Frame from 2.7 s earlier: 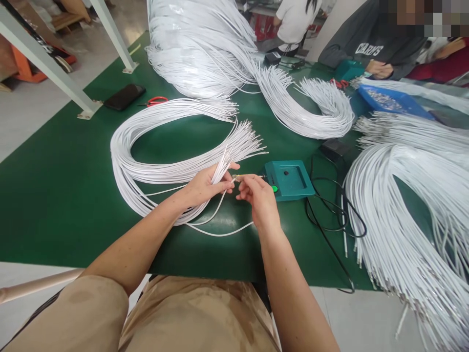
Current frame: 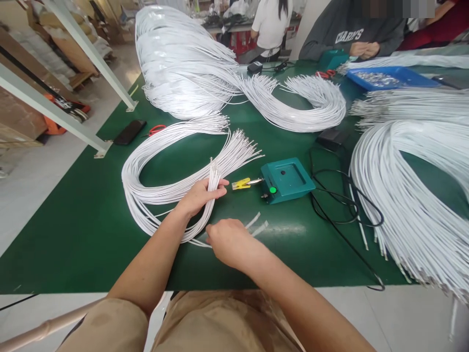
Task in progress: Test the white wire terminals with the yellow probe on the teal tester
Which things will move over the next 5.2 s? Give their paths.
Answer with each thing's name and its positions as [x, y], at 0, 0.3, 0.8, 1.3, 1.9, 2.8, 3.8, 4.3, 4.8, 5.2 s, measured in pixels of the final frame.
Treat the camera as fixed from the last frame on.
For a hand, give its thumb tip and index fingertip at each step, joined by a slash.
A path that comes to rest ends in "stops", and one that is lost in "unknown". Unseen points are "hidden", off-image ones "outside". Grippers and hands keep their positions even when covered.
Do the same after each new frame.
bunch of white wires: [213, 185] [215, 187] [215, 185] [217, 188] [215, 186] [215, 186] [216, 188] [217, 186] [220, 186] [222, 188]
single white wire: [214, 238] [225, 241] stops
left hand: [227, 191]/[227, 183] [229, 196]/[229, 190] [230, 193]/[228, 189] [232, 198]/[223, 193] [232, 194]/[225, 191] [231, 193]/[225, 192] [231, 196]/[235, 183] stops
right hand: [213, 236]/[216, 238] [230, 181]/[231, 187] [227, 184]/[231, 183] [228, 183]/[233, 187] [237, 178]/[233, 184] [239, 176]/[232, 184] [237, 181]/[234, 186] [244, 182]/[242, 180] [251, 181]/[248, 184] [252, 181]/[248, 185]

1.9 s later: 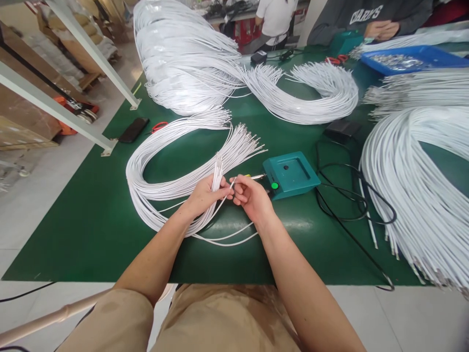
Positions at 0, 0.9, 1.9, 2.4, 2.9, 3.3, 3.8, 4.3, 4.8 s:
single white wire: [219, 206] [220, 206] [218, 210] [219, 211] [219, 211] [220, 210] [218, 212] [223, 221] hidden
left hand: [232, 190]/[226, 188] [232, 190]/[226, 188] [231, 192]/[236, 179] [233, 191]/[233, 176] [235, 189]/[233, 177] [236, 191]/[234, 179] [233, 190]/[230, 178] [225, 187]/[225, 179] [232, 193]/[231, 186]
right hand: [238, 175]/[233, 180] [239, 172]/[232, 181] [238, 178]/[235, 183] [246, 178]/[243, 176] [254, 178]/[250, 181] [254, 178]/[251, 181] [256, 171]/[257, 159] [217, 220]/[214, 221] [224, 179]/[229, 179]

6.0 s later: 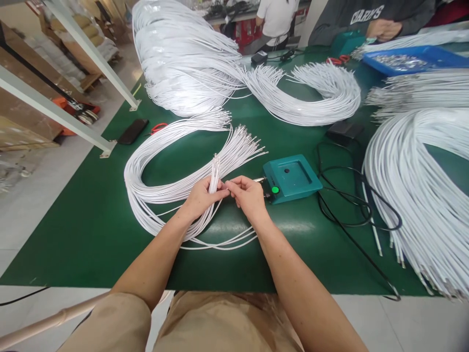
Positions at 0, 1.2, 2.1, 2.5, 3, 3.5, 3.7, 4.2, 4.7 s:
single white wire: [218, 206] [216, 206] [218, 212] [219, 212] [220, 212] [220, 196] [221, 196] hidden hidden
left hand: [229, 191]/[221, 189] [226, 188]/[224, 180] [233, 191]/[232, 179] [233, 191]/[231, 179] [234, 192]/[233, 181] [226, 189]/[224, 180] [227, 191]/[224, 185] [226, 198]/[227, 190] [230, 196]/[226, 191]
right hand: [226, 181]/[229, 186] [228, 179]/[227, 181] [253, 181]/[249, 183] [254, 181]/[249, 184] [261, 170]/[260, 161] [213, 212]/[210, 218] [214, 218]/[209, 221] [227, 183]/[231, 187] [227, 187]/[231, 191]

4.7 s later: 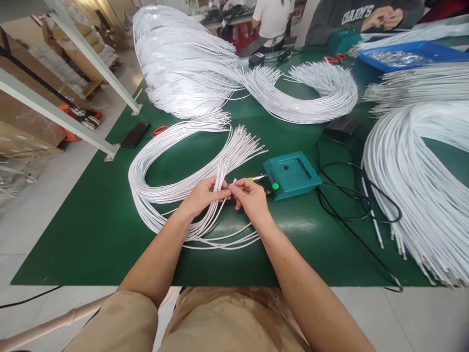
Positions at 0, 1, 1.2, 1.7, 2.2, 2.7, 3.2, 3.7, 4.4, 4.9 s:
left hand: [231, 194]/[227, 190] [234, 197]/[226, 194] [231, 193]/[225, 191] [231, 194]/[225, 191] [234, 193]/[237, 180] [236, 192]/[235, 179] [236, 193]/[234, 185] [228, 190]/[226, 176] [230, 193]/[230, 185] [229, 187]/[220, 185]
right hand: [228, 185]/[232, 189] [237, 178]/[233, 191] [237, 179]/[232, 185] [237, 179]/[232, 185] [238, 186]/[236, 192] [253, 180]/[250, 183] [251, 178]/[249, 179] [235, 186]/[233, 184] [232, 170]/[236, 173] [226, 178]/[229, 183]

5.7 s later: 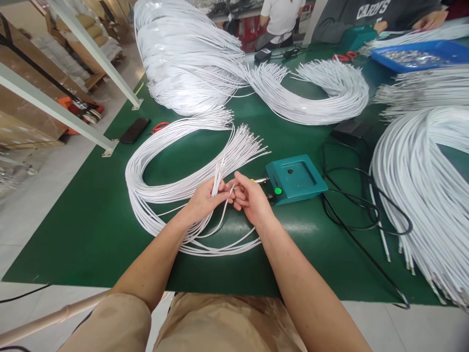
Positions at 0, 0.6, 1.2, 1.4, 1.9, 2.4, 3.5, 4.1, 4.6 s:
yellow clip probe: [252, 181] [245, 183] [237, 184] [240, 186] [239, 186] [246, 182] stops
left hand: [232, 194]/[220, 192] [229, 189]/[225, 182] [232, 190]/[231, 178] [234, 190]/[233, 178] [235, 193]/[234, 181] [229, 190]/[228, 179] [231, 189]/[222, 190] stops
right hand: [235, 172]/[230, 187] [232, 176]/[229, 183] [242, 180]/[240, 177] [256, 181]/[251, 181] [254, 181]/[252, 181] [254, 175]/[255, 165] [229, 176]/[232, 179] [228, 177]/[233, 180] [231, 178]/[231, 183]

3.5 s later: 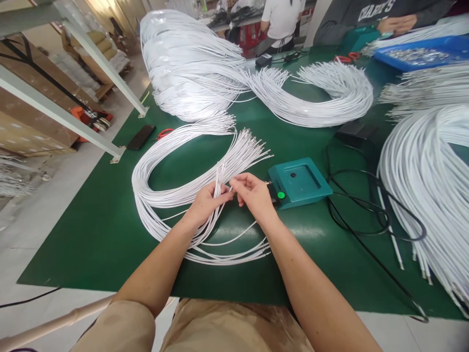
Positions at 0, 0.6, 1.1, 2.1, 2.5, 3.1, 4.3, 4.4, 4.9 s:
single white wire: [220, 212] [217, 214] [218, 211] [218, 212] [217, 210] [218, 216] [226, 216] [226, 217] [223, 199]
left hand: [232, 195]/[223, 196] [230, 193]/[219, 195] [229, 192]/[221, 194] [230, 193]/[221, 191] [229, 192]/[226, 183] [231, 194]/[231, 183] [238, 199]/[236, 188] [238, 199]/[236, 191] [227, 195]/[226, 185]
right hand: [230, 182]/[233, 184] [229, 183]/[234, 185] [232, 184]/[232, 189] [233, 178]/[232, 187] [231, 184]/[231, 188] [235, 189]/[233, 193] [253, 186]/[251, 186] [261, 177]/[258, 167] [214, 223]/[210, 226]

